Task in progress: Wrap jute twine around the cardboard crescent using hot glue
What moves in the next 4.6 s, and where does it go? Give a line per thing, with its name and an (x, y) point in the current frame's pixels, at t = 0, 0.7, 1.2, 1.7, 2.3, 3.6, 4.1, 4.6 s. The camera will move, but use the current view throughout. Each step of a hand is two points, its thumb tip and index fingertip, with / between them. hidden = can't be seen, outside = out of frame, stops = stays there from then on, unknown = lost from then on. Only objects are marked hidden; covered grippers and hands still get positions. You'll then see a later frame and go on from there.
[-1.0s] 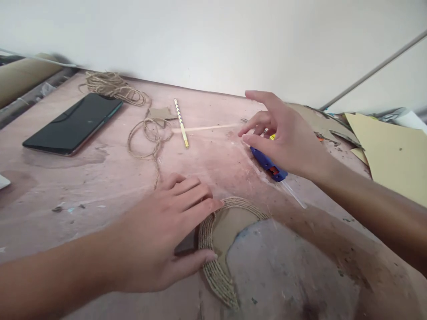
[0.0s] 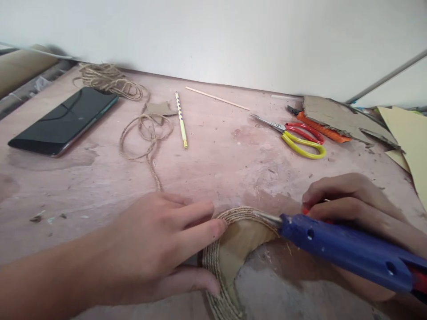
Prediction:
twine-wrapped cardboard crescent: (227, 247) (228, 257) (228, 258) (227, 258) (227, 258) (227, 257) (228, 259) (231, 252)
blue hot glue gun: (295, 196) (320, 271) (316, 266) (316, 262) (316, 259) (330, 272) (337, 278) (354, 215)
left hand: (233, 291)/(221, 237) (227, 291)/(220, 246) (227, 291)/(203, 260) unknown

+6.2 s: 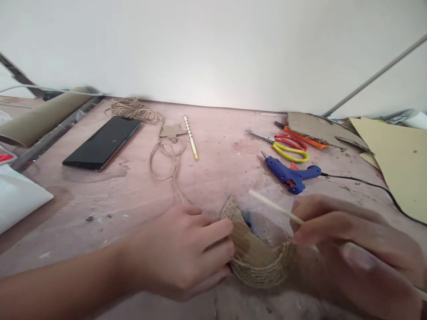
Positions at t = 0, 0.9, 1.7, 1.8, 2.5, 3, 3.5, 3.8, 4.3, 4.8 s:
twine-wrapped cardboard crescent: (251, 256) (243, 245) stops
thin wooden stick: (327, 236) (323, 251) (321, 258) (321, 260) (318, 257) (319, 261) (316, 260) stops
right hand: (326, 255)/(282, 256) (291, 244)/(293, 286) (282, 260)/(303, 285) (280, 260)/(304, 285) (276, 252)/(296, 284) (274, 258)/(296, 287) (273, 253)/(292, 288) (275, 256)/(285, 284) (270, 251)/(281, 285) (267, 245)/(281, 282)

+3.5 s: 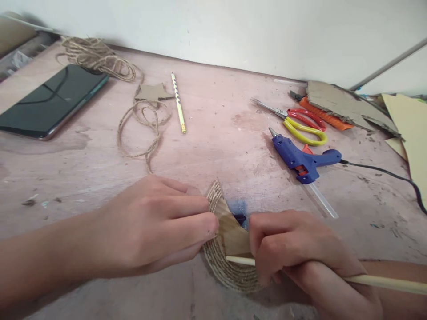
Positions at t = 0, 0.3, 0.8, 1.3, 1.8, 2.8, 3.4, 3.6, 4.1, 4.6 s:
thin wooden stick: (326, 274) (325, 274) (322, 273) (323, 278) (325, 275) (326, 276) (329, 279) (330, 279) (330, 280) (337, 283)
left hand: (211, 231)/(198, 246) (212, 229)/(195, 245) (211, 222)/(192, 244) (213, 222)/(190, 242) (212, 222)/(191, 243) (210, 223)/(195, 243) (211, 223)/(194, 243) (211, 223)/(195, 243) (211, 223)/(193, 244) (213, 223)/(195, 241)
right hand: (270, 264)/(292, 313) (272, 265)/(283, 306) (266, 260)/(276, 305) (264, 255)/(276, 299) (259, 252)/(270, 293) (262, 267)/(284, 299) (271, 277)/(304, 311) (275, 277)/(308, 315) (277, 270)/(310, 311) (281, 278)/(319, 312)

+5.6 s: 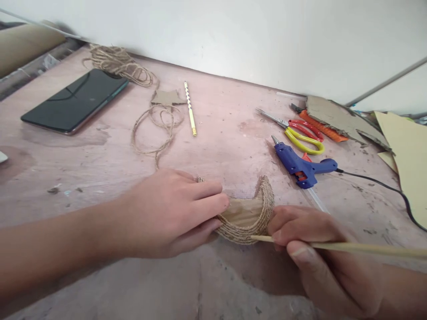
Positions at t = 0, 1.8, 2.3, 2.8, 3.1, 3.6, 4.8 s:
thin wooden stick: (337, 246) (335, 242) (334, 241) (334, 240) (332, 236) (336, 240) (333, 240)
right hand: (282, 243)/(278, 251) (266, 241)/(266, 258) (266, 241)/(267, 259) (262, 237)/(268, 253) (266, 236)/(265, 252) (269, 237)/(265, 252) (261, 239)/(265, 253)

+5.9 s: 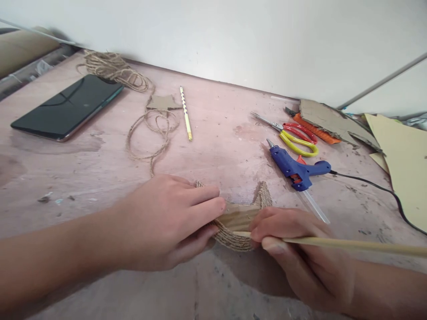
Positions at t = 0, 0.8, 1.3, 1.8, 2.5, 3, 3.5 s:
twine-wrapped cardboard crescent: (237, 227) (236, 226) (239, 228) (245, 226) (246, 224) (232, 224) (232, 230)
thin wooden stick: (329, 244) (328, 238) (334, 241) (338, 247) (343, 254) (336, 261) (339, 260)
loose jute twine: (150, 136) (150, 136) (149, 136) (152, 133) (157, 133) (158, 126) (167, 127)
left hand: (216, 217)/(209, 226) (215, 218)/(210, 227) (219, 219)/(210, 225) (230, 229)/(230, 232) (229, 224)/(225, 242) (192, 194)/(189, 206) (222, 173)/(218, 128)
right hand: (256, 245)/(263, 257) (261, 244)/(258, 259) (282, 244)/(267, 248) unknown

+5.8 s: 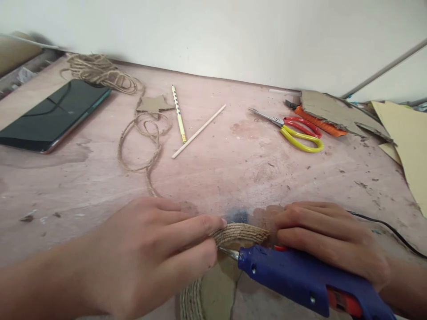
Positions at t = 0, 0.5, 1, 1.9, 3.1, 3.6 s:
twine-wrapped cardboard crescent: hidden hidden hidden (210, 276) hidden (246, 277)
blue hot glue gun: (308, 280) (307, 279) (310, 275) (319, 275) (332, 202) (289, 170)
loose jute twine: hidden hidden hidden (144, 142) hidden (133, 143)
right hand: (300, 253)/(277, 253) (299, 251)/(281, 253) (302, 249)/(288, 252) (303, 243)/(294, 248) (316, 196)/(309, 186) (270, 138)/(257, 133)

